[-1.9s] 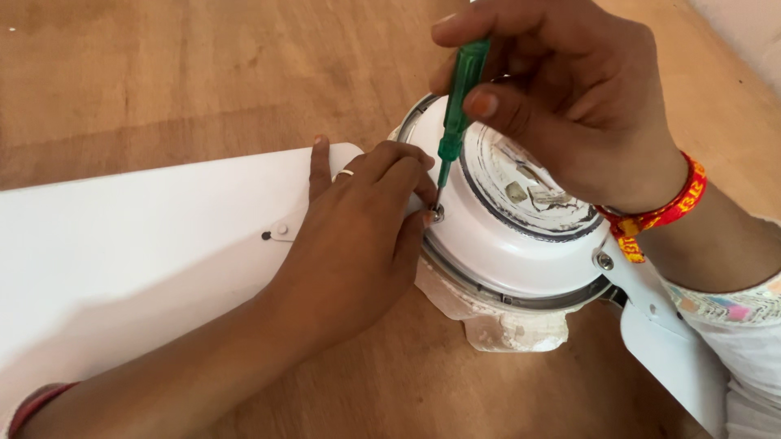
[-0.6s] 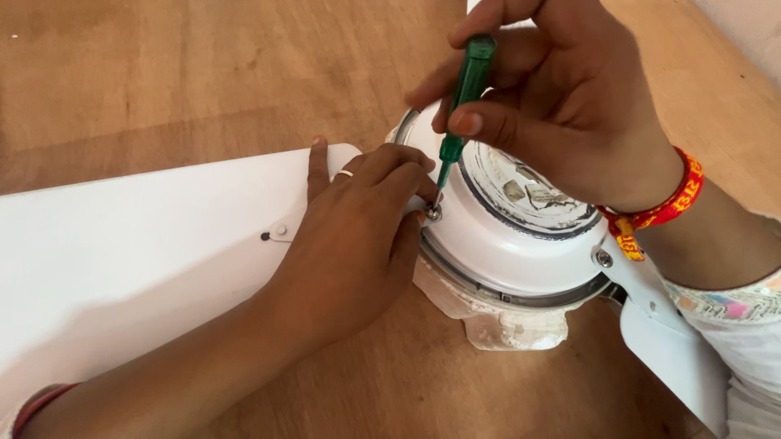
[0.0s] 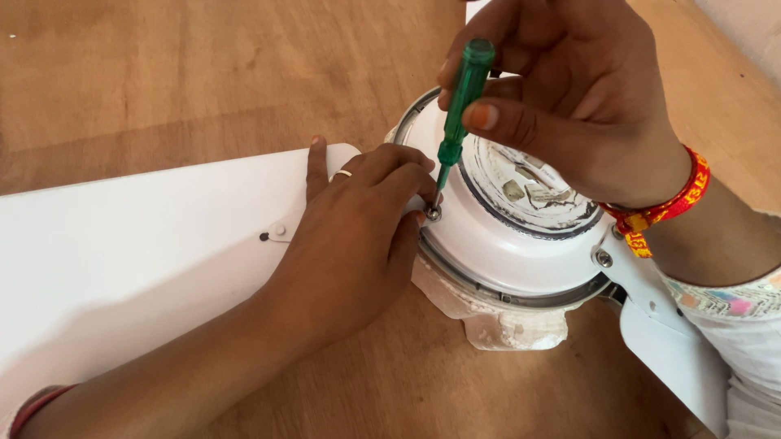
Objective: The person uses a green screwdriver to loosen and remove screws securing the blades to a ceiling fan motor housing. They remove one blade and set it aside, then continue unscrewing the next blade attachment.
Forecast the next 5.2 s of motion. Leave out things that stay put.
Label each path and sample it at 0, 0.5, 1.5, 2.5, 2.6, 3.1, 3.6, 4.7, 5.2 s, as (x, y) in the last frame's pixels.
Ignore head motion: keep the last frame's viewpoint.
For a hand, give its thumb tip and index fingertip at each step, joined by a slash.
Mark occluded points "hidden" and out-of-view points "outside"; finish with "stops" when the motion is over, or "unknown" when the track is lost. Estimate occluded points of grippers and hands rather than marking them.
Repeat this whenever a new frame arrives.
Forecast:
right hand: (470, 112)/(471, 38) (463, 127)/(464, 60) (480, 106)/(469, 51) (470, 108)/(471, 46) (477, 107)/(475, 9) (485, 94)/(468, 37) (472, 102)/(466, 42) (482, 108)/(489, 45) (477, 110)/(485, 41)

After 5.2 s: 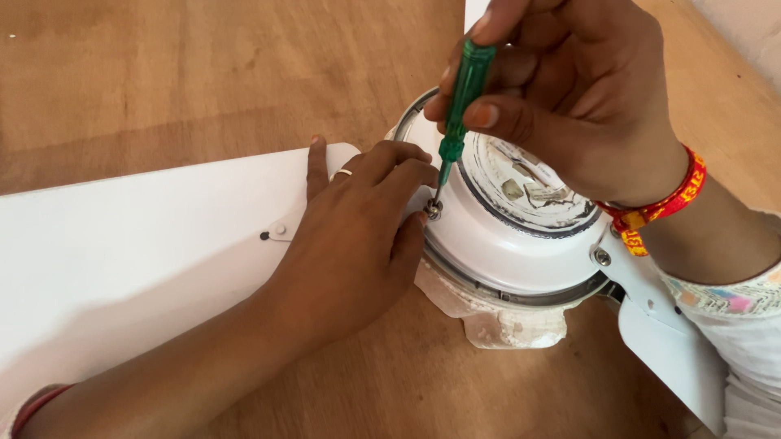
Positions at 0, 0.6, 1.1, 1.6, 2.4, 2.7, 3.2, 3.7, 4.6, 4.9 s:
green screwdriver: (459, 116) (465, 105) (465, 99) (452, 79) (454, 84) (453, 85) (455, 87) (453, 85) stops
small metal screw: (433, 207) (428, 207) (426, 205) (385, 165) (282, 124) (270, 141) (272, 143) (275, 145) hidden hidden
left hand: (409, 226)/(429, 186) (418, 221)/(428, 198) (428, 213)/(422, 200) (375, 176)/(385, 161) (233, 134)/(259, 120) (236, 139)/(248, 139) (229, 147)/(239, 155) (239, 135)/(252, 144) (250, 156)/(256, 147) (247, 163)/(251, 151)
right hand: (478, 107)/(487, 37) (493, 85)/(497, 15) (495, 80)/(499, 21) (497, 54)/(501, 11) (481, 74)/(489, 18) (479, 75)/(486, 20) (471, 73)/(490, 17) (475, 78)/(488, 22) stops

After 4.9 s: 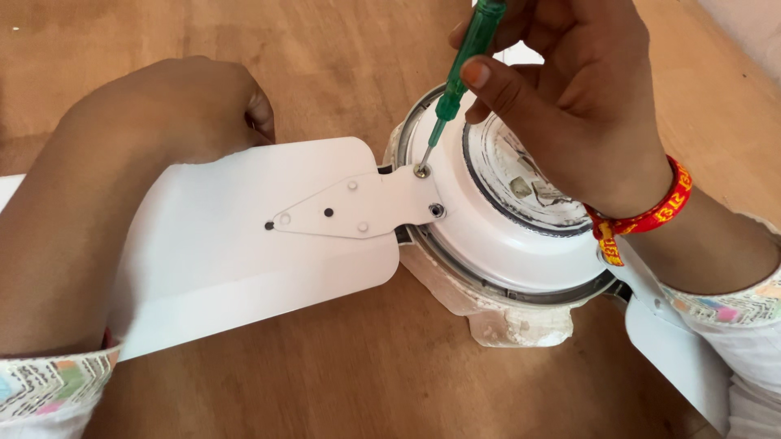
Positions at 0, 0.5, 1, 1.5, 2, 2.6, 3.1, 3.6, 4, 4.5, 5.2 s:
green screwdriver: (458, 80) (458, 83) (455, 87) (468, 90) (463, 88) (462, 84) (460, 85) (457, 93) (452, 94) (450, 90) (470, 95)
left hand: (251, 158)/(254, 146) (252, 148)/(260, 140) (339, 115)/(355, 118) (406, 174)/(413, 161) (405, 176)/(414, 161) (403, 180)/(412, 163) stops
right hand: (481, 73)/(497, 19) (480, 75)/(498, 21) (465, 93)/(491, 26) (459, 99)/(507, 17) (466, 98)/(497, 10) (479, 75)/(466, 20) (461, 86)/(453, 27) (455, 87)/(437, 23) (457, 84)/(444, 52) (469, 82)/(455, 48) (446, 8)/(492, 102)

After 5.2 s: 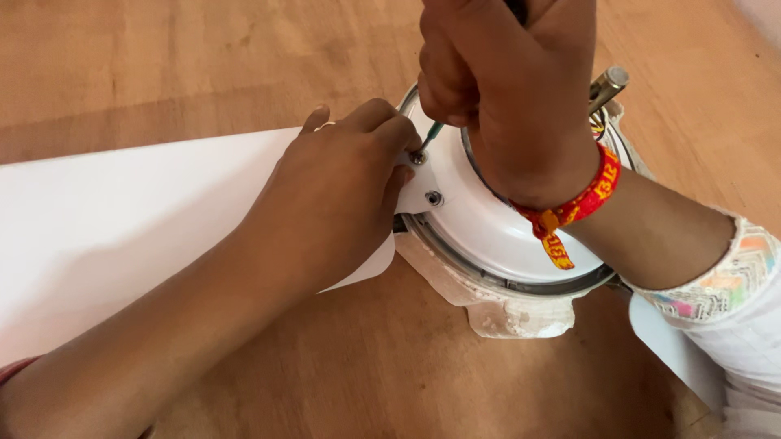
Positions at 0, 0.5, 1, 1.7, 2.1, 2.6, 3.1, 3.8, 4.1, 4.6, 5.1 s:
green screwdriver: (470, 73) (455, 89) (465, 81) (456, 82) (459, 74) (457, 75) (459, 81) (458, 78) (458, 79) (450, 80) (464, 85)
left hand: (398, 167)/(408, 149) (393, 169)/(418, 118) (396, 169)/(404, 150) (395, 170)/(407, 146) (397, 171)/(405, 148) (396, 170)/(406, 151) (396, 173)/(406, 151) (396, 171)/(407, 150) (394, 170)/(403, 151) stops
right hand: outside/(492, 80) (442, 48)/(420, 74) (442, 6)/(413, 24) (439, 37)/(431, 68) (438, 31)/(467, 44) (443, 42)/(466, 41) (443, 64)/(441, 42) (431, 39)/(439, 37) (455, 31)/(452, 69) (421, 40)/(461, 54) outside/(478, 61)

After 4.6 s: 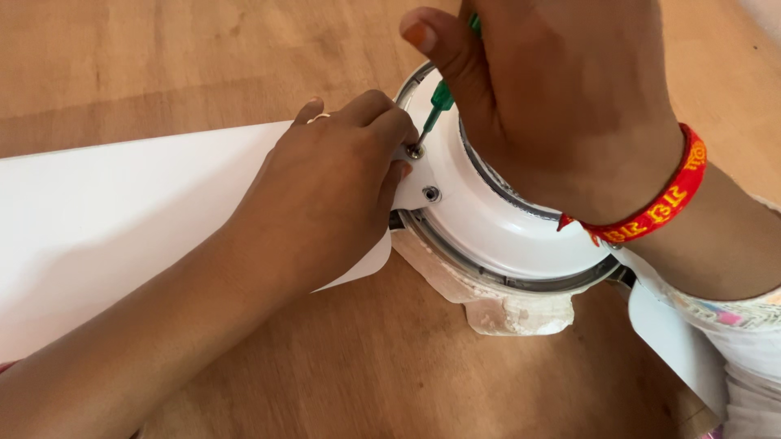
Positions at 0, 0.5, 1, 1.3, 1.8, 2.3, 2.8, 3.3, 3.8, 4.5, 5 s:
green screwdriver: (455, 71) (470, 75) (463, 71) (458, 84) (472, 83) (473, 83) (444, 92) (478, 73) (452, 62) (437, 57) (438, 56)
right hand: (426, 28)/(467, 43) outside/(486, 50) (451, 8)/(433, 52) (417, 33)/(381, 64) (434, 8)/(412, 52) (432, 27)/(424, 83) (410, 13)/(368, 46) (441, 25)/(510, 32) (432, 50)/(491, 48) (448, 15)/(440, 10) (434, 24)/(427, 5)

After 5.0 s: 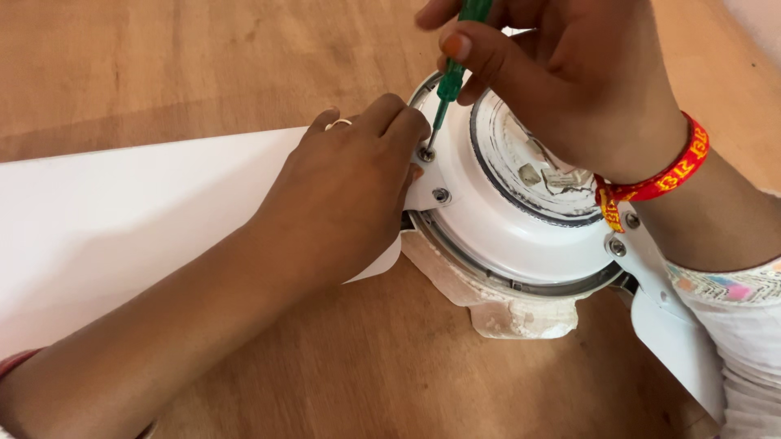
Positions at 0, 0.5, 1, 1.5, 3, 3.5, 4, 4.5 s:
right hand: (457, 31)/(450, 12) (476, 38)/(472, 12) (487, 44)/(488, 19) (473, 27)/(475, 14) (467, 44)/(474, 12) (473, 34)/(468, 11) (483, 39)/(476, 17) (484, 29)/outside

